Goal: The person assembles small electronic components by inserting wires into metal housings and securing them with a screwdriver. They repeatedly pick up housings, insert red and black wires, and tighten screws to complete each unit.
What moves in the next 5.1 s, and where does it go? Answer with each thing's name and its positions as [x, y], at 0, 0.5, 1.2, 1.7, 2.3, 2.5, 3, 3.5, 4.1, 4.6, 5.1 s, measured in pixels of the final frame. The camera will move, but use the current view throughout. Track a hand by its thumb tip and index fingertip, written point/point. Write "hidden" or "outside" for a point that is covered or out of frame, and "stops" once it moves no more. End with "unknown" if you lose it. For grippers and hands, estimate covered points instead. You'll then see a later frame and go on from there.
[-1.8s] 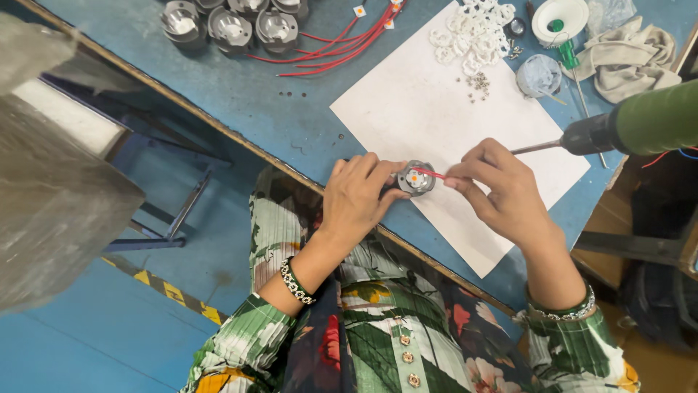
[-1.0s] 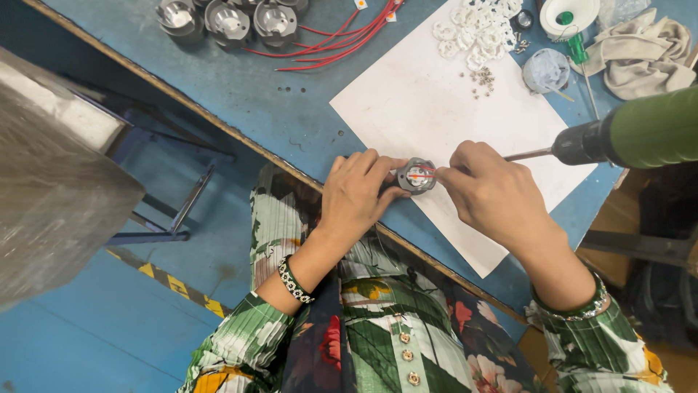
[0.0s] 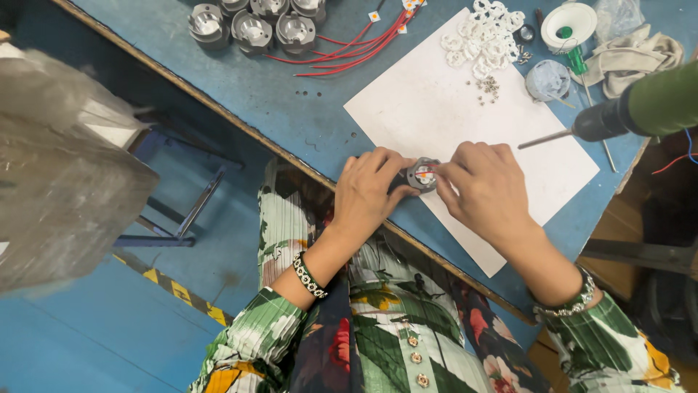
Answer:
left hand: [414, 192]/[412, 161] [417, 192]/[412, 162] [416, 190]/[409, 162] [416, 191]/[410, 161] [416, 190]/[410, 160] [415, 188]/[412, 158] [416, 189]/[413, 158] [417, 190]/[413, 160] [414, 191]/[409, 160] [427, 205]/[406, 150] [414, 184]/[413, 156]
right hand: [438, 177]/[444, 176] [437, 175]/[436, 174] [441, 173]/[437, 175] [439, 175]/[438, 174] [440, 167]/[438, 174] [439, 169]/[440, 166] [441, 166]/[442, 170] [445, 167]/[442, 167] [443, 172]/[445, 164] [442, 174]/[441, 165] [460, 168]/[445, 161]

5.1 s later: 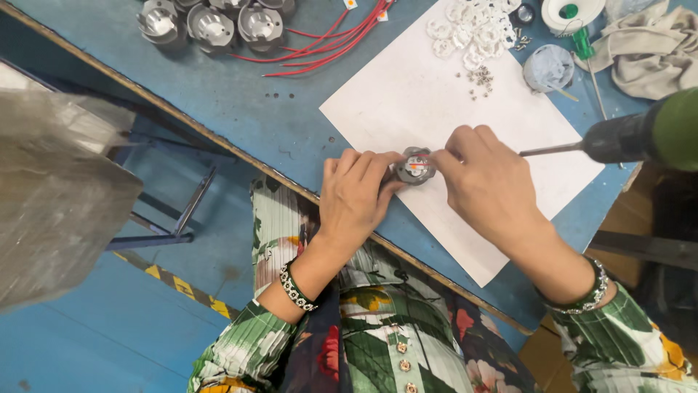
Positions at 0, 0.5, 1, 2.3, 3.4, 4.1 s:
round grey metal housing: [414, 166] [417, 166] [411, 171] [409, 170] [410, 176] [406, 181]
LED chip with red and black wires: [414, 166] [417, 166] [415, 170] [412, 170] [407, 176] [406, 181]
left hand: [403, 184]/[400, 155] [412, 186]/[409, 150] [410, 188]/[404, 155] [401, 191]/[398, 149] [301, 185]/[295, 186] [379, 194]/[377, 183]
right hand: [451, 167]/[435, 160] [443, 165]/[430, 162] [427, 165]/[428, 164] [410, 180]/[419, 141] [396, 194]/[411, 156] [397, 201]/[412, 175]

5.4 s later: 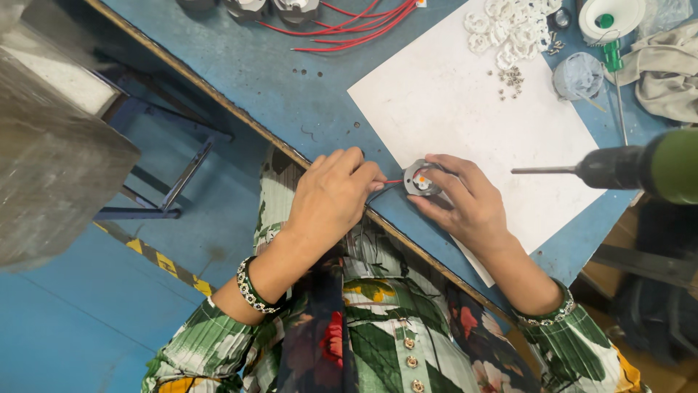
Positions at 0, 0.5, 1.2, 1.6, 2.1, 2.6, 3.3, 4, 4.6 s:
round grey metal housing: [422, 179] [421, 180] [423, 182] [424, 184] [424, 180] [424, 185] [428, 193] [428, 184] [422, 195]
LED chip with red and black wires: [422, 180] [420, 182] [421, 182] [423, 184] [423, 180] [424, 184] [430, 190] [428, 183] [423, 195]
left hand: [380, 184]/[377, 180] [378, 184]/[374, 182] [378, 183]/[374, 182] [381, 177]/[377, 177] [380, 185]/[376, 183] [381, 186]/[376, 184] [420, 192]/[422, 173] [411, 189]/[412, 162] [383, 206]/[386, 193]
right hand: [414, 196]/[426, 171] [414, 198]/[422, 173] [415, 199]/[422, 177] [416, 201]/[421, 179] [413, 197]/[423, 175] [414, 201]/[423, 181] [417, 200]/[446, 188] [414, 200]/[451, 169] [415, 209]/[440, 185]

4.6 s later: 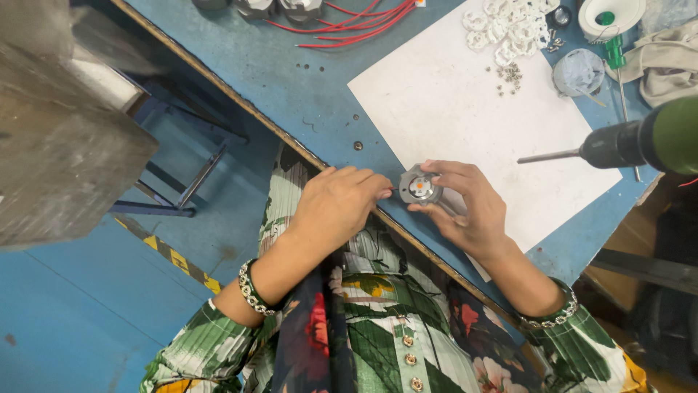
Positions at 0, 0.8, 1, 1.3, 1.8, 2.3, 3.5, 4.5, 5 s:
round grey metal housing: [419, 187] [427, 182] [429, 181] [425, 181] [426, 182] [421, 171] outside outside outside
LED chip with red and black wires: [420, 187] [429, 182] [431, 182] [429, 182] [427, 181] [423, 171] outside outside outside
round grey metal housing: hidden hidden hidden hidden hidden outside hidden outside [454, 124]
left hand: [381, 197]/[383, 185] [410, 213]/[419, 179] [412, 212]/[421, 180] [420, 208]/[421, 182] [409, 214]/[417, 163] [411, 200]/[415, 153] outside outside [447, 153]/[480, 107]
right hand: [413, 201]/[436, 176] [417, 203]/[439, 169] [419, 203]/[442, 169] [419, 204]/[443, 173] [420, 202]/[452, 171] [462, 175]/[469, 177] [439, 176]/[444, 158] [458, 152]/[447, 150] [444, 185]/[455, 190]

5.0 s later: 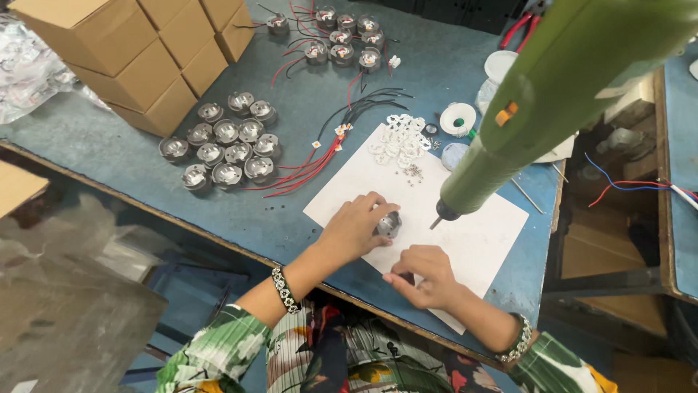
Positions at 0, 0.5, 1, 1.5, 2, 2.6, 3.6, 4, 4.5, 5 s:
LED chip with red and black wires: [316, 144] [319, 145] [296, 110] [347, 286] [377, 267] [376, 272] [364, 274] [368, 275] [373, 279] [387, 282]
white plastic holder ring: hidden hidden hidden hidden hidden hidden [365, 273] [368, 274] [372, 278] [387, 282]
left hand: [388, 247]/[396, 207] [317, 146]/[307, 139] [299, 106]/[293, 106] [346, 283]/[346, 276] [372, 238]/[376, 227] [380, 151]/[376, 150] [354, 274]/[350, 265] [362, 276]/[359, 265] [366, 285]/[358, 281] [380, 286]/[375, 281]
right hand: [387, 273]/[398, 275] [375, 298]/[380, 288] [372, 302]/[370, 280] [392, 257]/[378, 261] [388, 264]/[383, 267] [386, 273]/[386, 273] [380, 277]/[376, 276] [379, 284]/[380, 279] [382, 286]/[385, 282] [466, 245]/[465, 236]

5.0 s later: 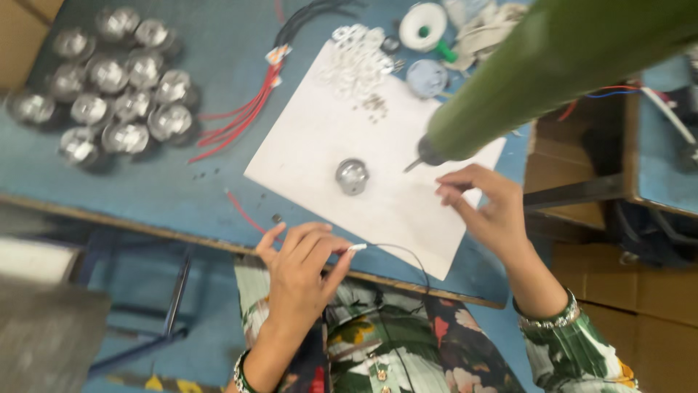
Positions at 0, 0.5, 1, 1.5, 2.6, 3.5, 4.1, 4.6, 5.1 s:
LED chip with red and black wires: [357, 248] [361, 246] [358, 247] [357, 248] [355, 248] [357, 248] [357, 250] [380, 275] [384, 290]
white plastic holder ring: [357, 248] [361, 246] [358, 247] [357, 248] [355, 248] [357, 248] [357, 250] [381, 276] [384, 291]
thin paste applicator stick: hidden hidden hidden hidden hidden hidden hidden [461, 238] [403, 284]
left hand: [350, 253]/[343, 249] [354, 248]/[348, 244] [352, 249]/[347, 244] [351, 251]/[346, 246] [350, 253]/[344, 247] [352, 252]/[345, 247] [350, 254]/[344, 248] [373, 273]/[368, 274] [373, 290]/[371, 291]
right hand: [441, 191]/[440, 181] [442, 100]/[456, 76] [442, 109]/[466, 78] [447, 98]/[458, 77] [471, 85]/[480, 71] [461, 103]/[462, 93] [490, 82]/[481, 76] [504, 231]/[501, 231] [444, 276]/[444, 273]

